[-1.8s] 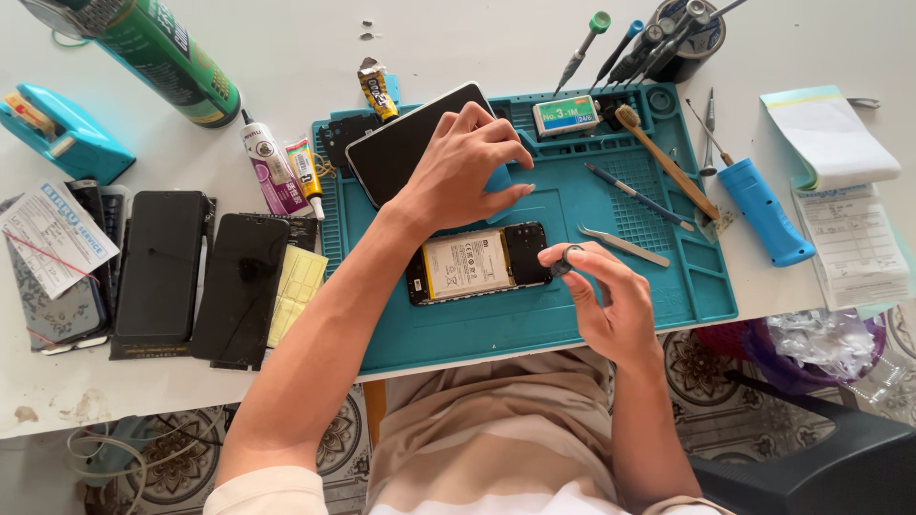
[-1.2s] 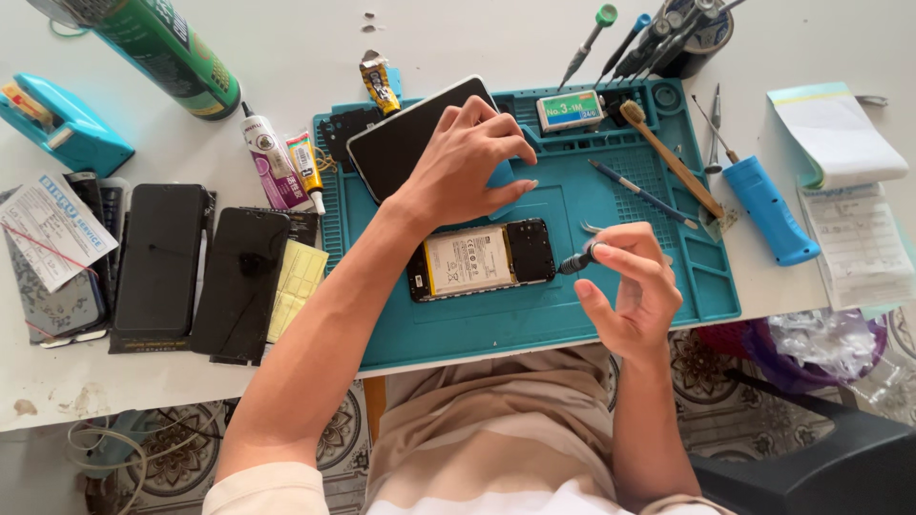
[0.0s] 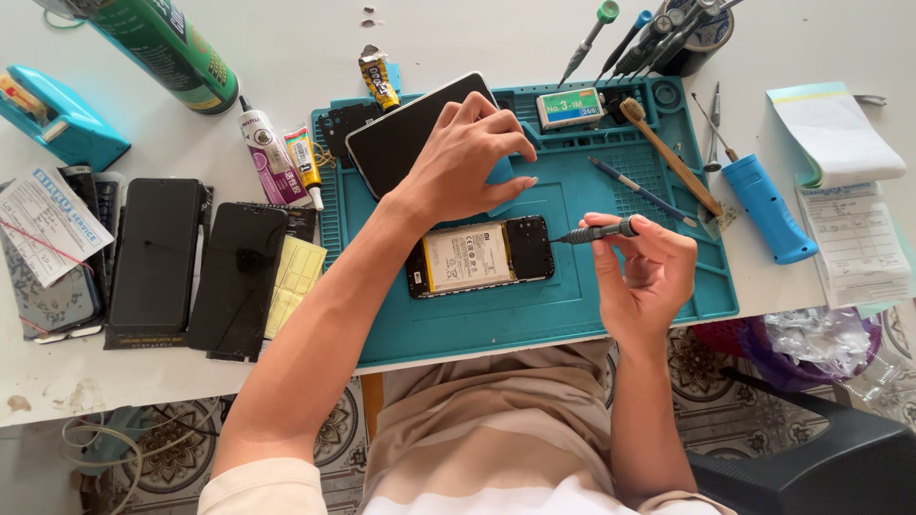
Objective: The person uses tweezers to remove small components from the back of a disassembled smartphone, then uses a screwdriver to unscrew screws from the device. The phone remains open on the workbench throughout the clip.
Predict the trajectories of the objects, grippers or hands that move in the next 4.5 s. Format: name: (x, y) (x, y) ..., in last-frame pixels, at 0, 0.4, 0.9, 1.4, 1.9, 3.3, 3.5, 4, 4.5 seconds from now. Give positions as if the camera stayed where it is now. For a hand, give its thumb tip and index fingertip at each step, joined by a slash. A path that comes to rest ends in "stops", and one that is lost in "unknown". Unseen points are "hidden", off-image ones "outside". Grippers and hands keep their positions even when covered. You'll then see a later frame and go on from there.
gray precision screwdriver: (595, 233) (592, 233) (563, 244) (561, 242) (559, 241) (542, 240) stops
right hand: (597, 242)/(638, 223) (593, 240)/(632, 224) (565, 252)/(599, 230) (564, 249)/(596, 228) (561, 250)/(595, 228) (525, 254)/(560, 229) (527, 265)/(562, 232) (533, 249)/(561, 229) (530, 251)/(567, 236)

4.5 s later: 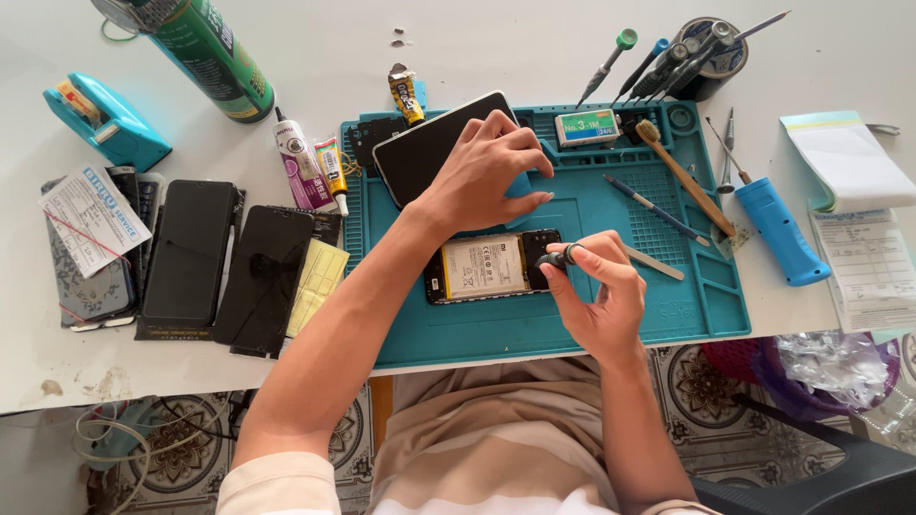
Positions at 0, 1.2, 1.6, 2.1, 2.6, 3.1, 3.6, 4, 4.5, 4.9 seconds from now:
opened smartphone with exposed battery: (494, 266) (494, 266) (494, 266) (494, 266) (494, 266) (494, 266) (494, 266) (491, 271) (495, 268) (486, 225)
gray precision screwdriver: (555, 259) (554, 257) (576, 252) (568, 244) (560, 244) (551, 242) (629, 259) (619, 263) (622, 259) (623, 250)
left hand: (547, 200)/(543, 179) (548, 200)/(543, 177) (548, 200)/(545, 178) (548, 199)/(543, 178) (548, 201)/(543, 177) (546, 199)/(540, 177) (556, 257)/(513, 218) (546, 313)/(522, 231) (555, 305)/(521, 234) (559, 198)/(525, 185)
right hand: (542, 265)/(579, 251) (542, 268)/(574, 246) (566, 260)/(609, 247) (562, 253)/(600, 239) (549, 252)/(586, 237) (543, 250)/(572, 233) (635, 255)/(686, 257) (627, 259)/(679, 260) (633, 251)/(681, 251) (630, 248)/(686, 219)

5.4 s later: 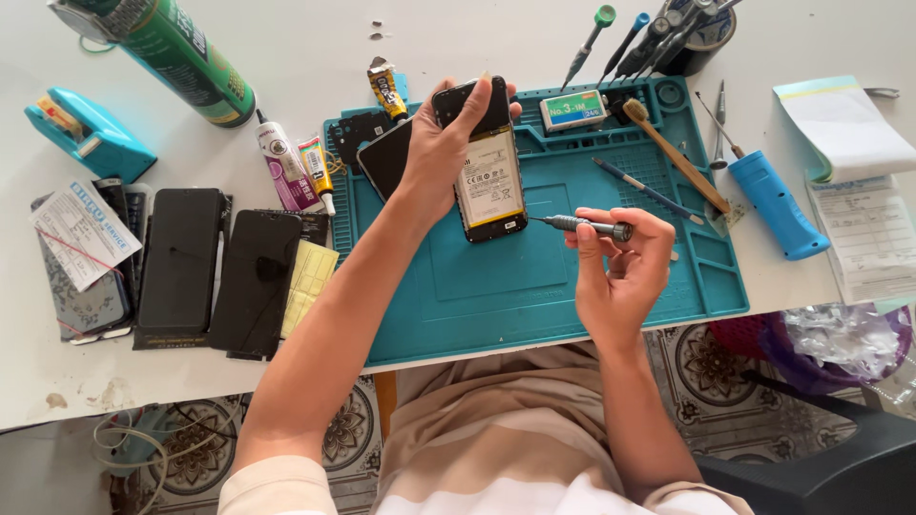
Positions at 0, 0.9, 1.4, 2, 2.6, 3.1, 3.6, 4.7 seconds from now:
opened smartphone with exposed battery: (484, 160) (482, 162) (488, 161) (496, 158) (499, 158) (498, 158) (498, 158) (507, 151)
left hand: (479, 84)/(483, 93) (475, 78)/(480, 98) (473, 82)/(487, 88) (512, 125)/(531, 142) (510, 123)/(533, 149) (511, 123)/(531, 144) (513, 123)/(533, 145) (531, 115)/(545, 121)
right hand: (581, 226)/(615, 214) (569, 229)/(593, 217) (559, 229)/(578, 232) (555, 233)/(581, 215) (547, 235)/(583, 218) (550, 240)/(578, 224) (549, 235)/(579, 213) (559, 218)/(609, 204)

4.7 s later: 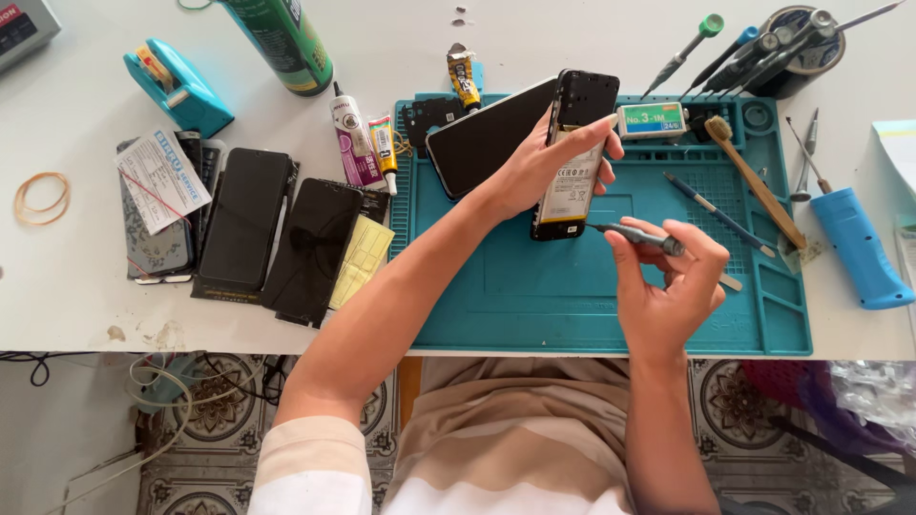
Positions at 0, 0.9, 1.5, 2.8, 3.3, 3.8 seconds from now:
left hand: (604, 123)/(614, 130) (595, 122)/(603, 145) stops
right hand: (613, 231)/(670, 225) (624, 237)/(675, 244) (609, 250)/(665, 247) (608, 247)/(642, 230) (613, 240)/(648, 232) (626, 244)/(665, 230)

